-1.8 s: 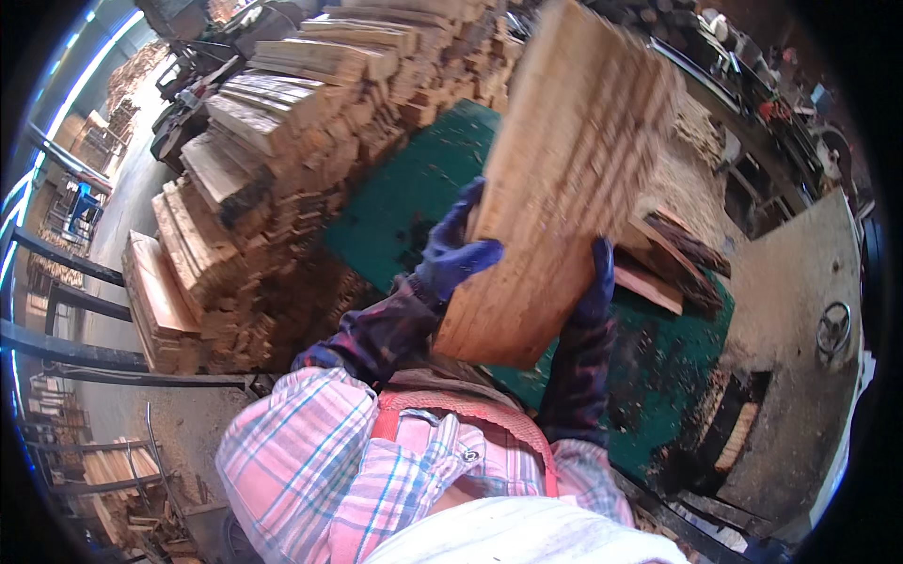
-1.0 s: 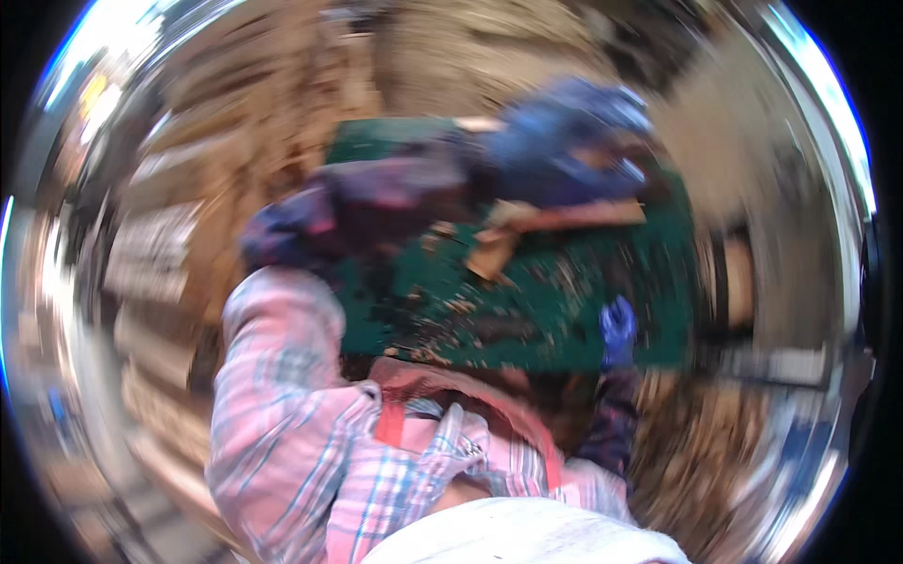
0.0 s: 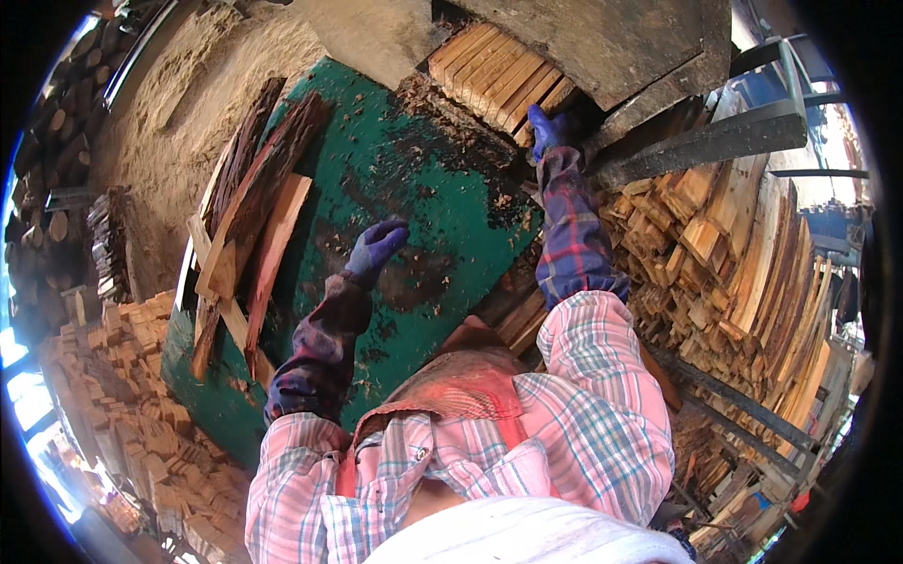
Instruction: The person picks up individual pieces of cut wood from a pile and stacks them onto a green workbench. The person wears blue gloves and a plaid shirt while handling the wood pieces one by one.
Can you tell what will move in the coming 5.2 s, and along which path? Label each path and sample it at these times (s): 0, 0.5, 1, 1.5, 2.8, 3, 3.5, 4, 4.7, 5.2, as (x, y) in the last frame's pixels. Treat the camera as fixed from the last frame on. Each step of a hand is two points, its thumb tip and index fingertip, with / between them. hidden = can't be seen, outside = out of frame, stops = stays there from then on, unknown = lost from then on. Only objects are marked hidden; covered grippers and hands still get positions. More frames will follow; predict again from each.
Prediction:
bundle of sawn planks: (494, 76) (494, 76) (494, 76) (494, 76) (494, 76) (494, 76) (472, 186) (215, 427) hidden hidden
pale bark-edged plank: (545, 111) (535, 122) (541, 155) (516, 321) hidden hidden hidden hidden hidden hidden
reddish bark slab: hidden (449, 50) (454, 65) (280, 226) (265, 167) stops
left hand: (403, 233)/(407, 224) (405, 190)/(415, 193) (404, 109)/(405, 109) (266, 318)/(237, 296) (403, 162)/(371, 135) (332, 125)/(341, 123) (413, 247)/(416, 222) (265, 429)/(225, 404) (163, 426)/(154, 422) (341, 266)/(340, 247)
right hand: (533, 107)/(560, 114) (514, 130)/(521, 133) (510, 190)/(508, 180) (523, 394)/(527, 362) (704, 229)/(720, 217) (518, 178)/(528, 158) (518, 176)/(503, 169) (284, 333)/(266, 317) (243, 393)/(228, 374) (718, 124)/(728, 124)

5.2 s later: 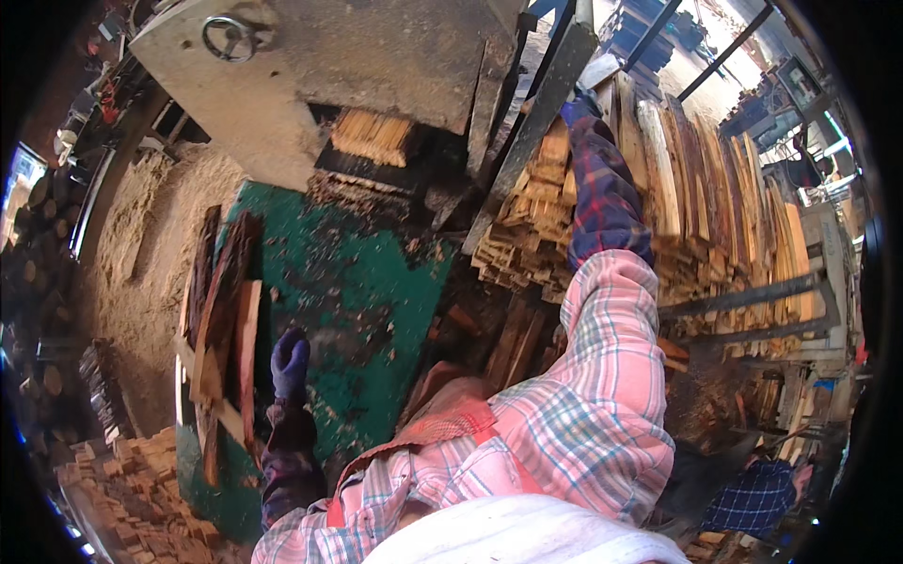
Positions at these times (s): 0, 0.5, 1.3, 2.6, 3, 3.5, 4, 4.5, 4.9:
bundle of sawn planks: (372, 135) (372, 135) (372, 135) (372, 135) (372, 135) (372, 135) (372, 135) (352, 216) (323, 348)
dark bark slab: hidden hidden hidden (219, 274) (210, 299) stops
tan offcut slab: hidden hidden hidden (410, 180) (410, 180) (425, 193) (255, 276) (224, 312) (224, 312)
left hand: (301, 347)/(297, 333) (365, 325)/(363, 315) (356, 264)/(356, 260) (211, 332)/(191, 321) (325, 273)/(311, 258) (356, 233)/(351, 222) (259, 320)/(235, 290) (305, 263)/(308, 261) (319, 412)/(307, 394)
right hand: (561, 96)/(572, 89) (582, 123)/(584, 117) (414, 141)/(433, 138) (390, 200)/(393, 205) (394, 238)/(390, 240) (395, 215)/(397, 219) (361, 297)/(361, 286) (367, 230)/(375, 242) (350, 366)/(354, 358)

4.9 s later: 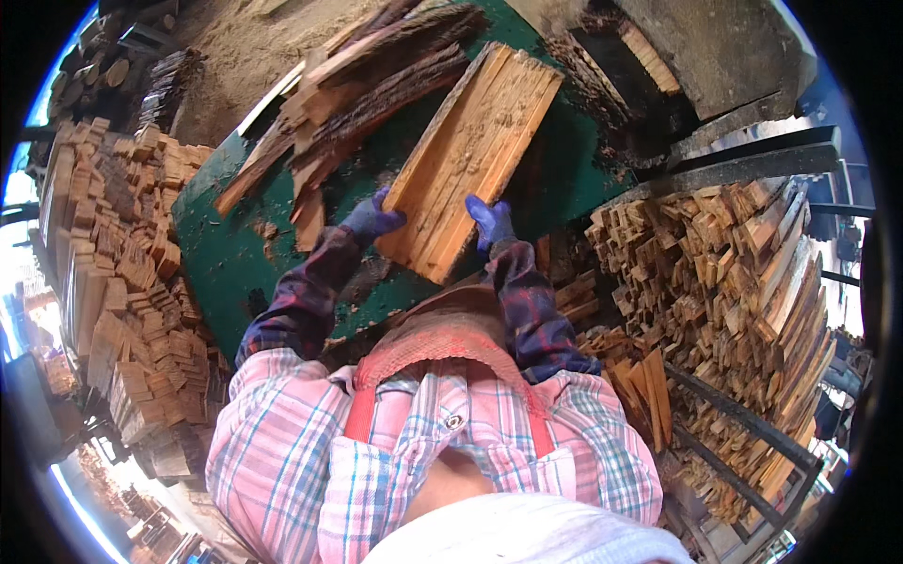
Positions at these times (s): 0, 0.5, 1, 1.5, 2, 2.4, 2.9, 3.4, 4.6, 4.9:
bundle of sawn planks: (474, 158) (461, 186) (461, 186) (448, 177) (453, 181) (400, 183) (80, 336) hidden hidden hidden
bark-edged plank: (435, 127) (426, 144) (745, 275) hidden hidden hidden hidden hidden hidden hidden
pale flat plank: (501, 172) (639, 288) (702, 429) (581, 357) (618, 422) stops
thick bark-backed slab: hidden hidden (693, 121) (693, 121) (693, 121) (693, 121) (693, 121) (693, 121) (635, 211) (547, 232)
left hand: (407, 211)/(407, 188) (368, 237)/(364, 199) (711, 316)/(713, 275) (448, 157)/(421, 126) (390, 188)/(398, 180) (368, 181)/(369, 155) (86, 329)/(77, 328) (451, 156)/(451, 145) (380, 148)/(379, 130) (532, 260)/(547, 239)
right hand: (473, 196)/(477, 194) (614, 320)/(605, 295) (713, 453)/(722, 447) (607, 368)/(600, 358) (486, 204)/(506, 189) (449, 161)/(402, 155) (97, 390)/(85, 367) (624, 149)/(619, 146) (538, 266)/(557, 255) (465, 318)/(528, 292)

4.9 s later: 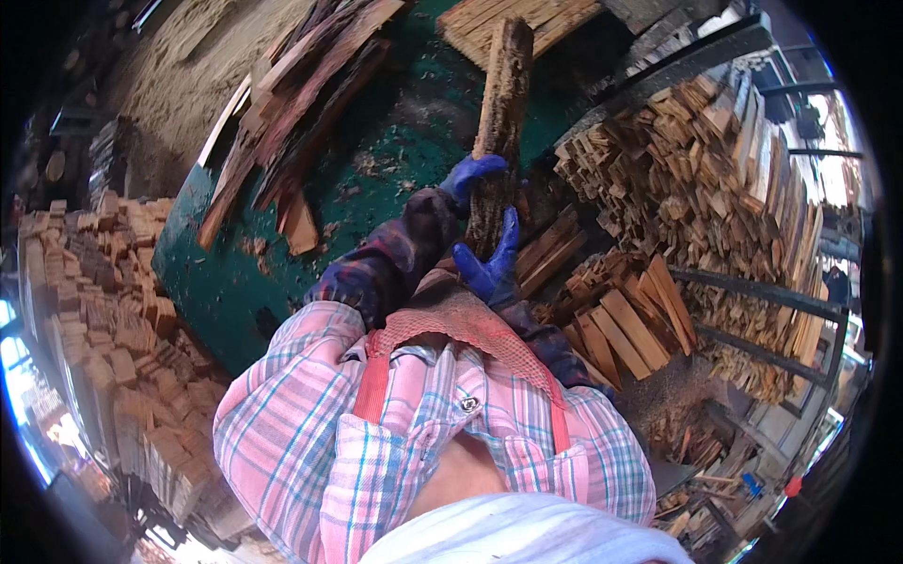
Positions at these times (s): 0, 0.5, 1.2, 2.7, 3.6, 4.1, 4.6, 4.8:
bundle of sawn planks: (515, 21) (515, 21) (510, 34) (458, 96) (285, 125) hidden hidden hidden
thick bark-backed slab: (498, 134) (716, 84) hidden hidden hidden hidden hidden hidden
left hand: (497, 180)/(505, 159) (600, 91)/(598, 49) (443, 44)/(436, 56) (387, 107)/(386, 103) (217, 192)/(174, 176) (125, 264)/(114, 271) (527, 6)/(520, 8) outside
right hand: (454, 251)/(503, 212) (694, 141)/(705, 150) (490, 75)/(491, 84) (553, 168)/(570, 160) (327, 32)/(289, 40) (253, 206)/(243, 209) (607, 26)/(604, 37) (598, 19)/(600, 35)

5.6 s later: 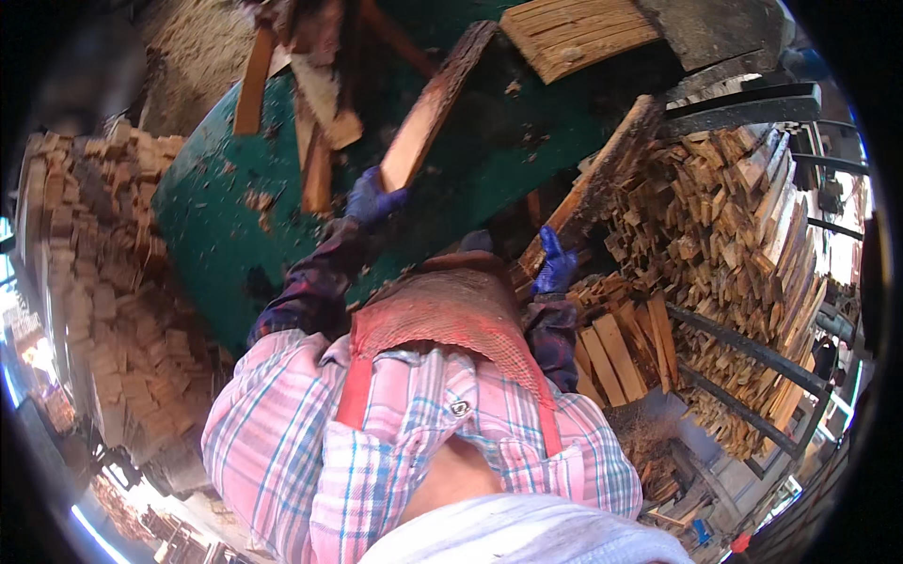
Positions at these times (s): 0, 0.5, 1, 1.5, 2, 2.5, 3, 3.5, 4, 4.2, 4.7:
bundle of sawn planks: (578, 31) (578, 31) (578, 31) (543, 45) (526, 140) (136, 362) hidden hidden hidden hidden hidden
bark-edged plank: (435, 106) (355, 204) (528, 287) hidden hidden hidden hidden hidden hidden hidden hidden
brown bark slab: (590, 190) (342, 80) (342, 80) hidden hidden hidden hidden hidden hidden hidden hidden
thin reddish slab: hidden hidden hidden hidden hidden hidden hidden hidden (649, 75) (561, 108) (368, 36)
left hand: (407, 191)/(393, 176) (411, 244)/(382, 201) (447, 180)/(438, 147) (453, 17)/(439, 21) (497, 146)/(481, 133) (218, 392)/(169, 397) (139, 480)/(122, 487) (489, 122)/(487, 107) (574, 75)/(563, 70) (559, 122)/(558, 89) outside
right hand: (546, 228)/(554, 222) (440, 166)/(435, 162) (525, 282)/(528, 274) (583, 56)/(574, 68) (571, 121)/(544, 123) (185, 252)/(168, 249) (180, 412)/(180, 415) (579, 122)/(567, 121) (620, 69)/(631, 71) (494, 138)/(487, 126) (609, 61)/(603, 73)

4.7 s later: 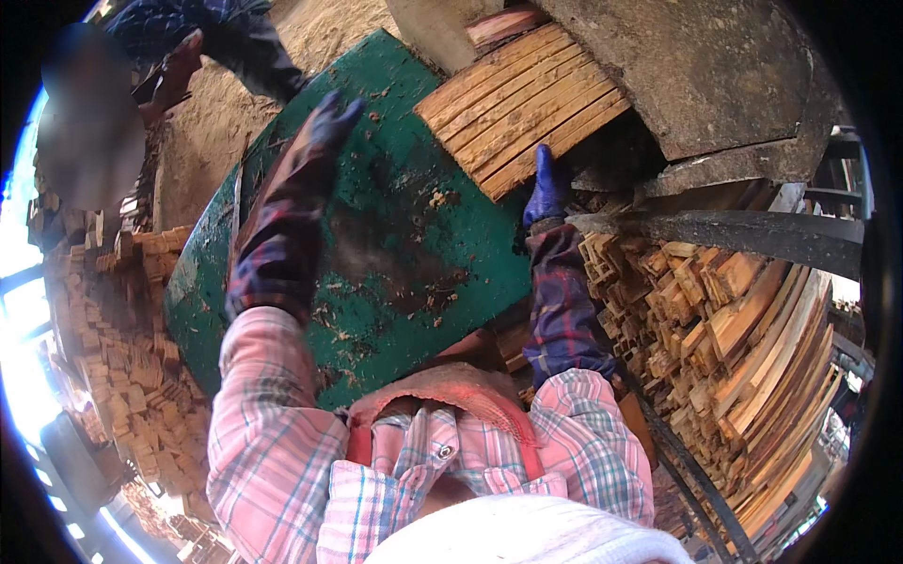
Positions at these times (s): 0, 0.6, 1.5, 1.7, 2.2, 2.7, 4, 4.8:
bundle of sawn planks: (519, 107) (519, 107) (519, 107) (519, 107) (519, 107) (431, 258) hidden hidden
red bark-edged plank: (505, 25) (358, 196) (472, 513) (508, 512) (587, 479) hidden hidden hidden
thin pale plank: (556, 145) (493, 260) hidden hidden hidden hidden hidden hidden
left hand: (369, 104)/(361, 88) (327, 279)/(322, 244) (423, 511)/(451, 486) (436, 472)/(455, 451) (336, 206)/(320, 174) (377, 290)/(386, 272) (213, 558)/(203, 557) (471, 66)/(485, 76)
right hand: (551, 156)/(558, 160) (443, 319)/(442, 306) (466, 497)/(463, 475) (498, 498)/(501, 479) (530, 328)/(531, 307) (480, 239)/(458, 228) (249, 524)/(250, 520) (617, 109)/(609, 114)

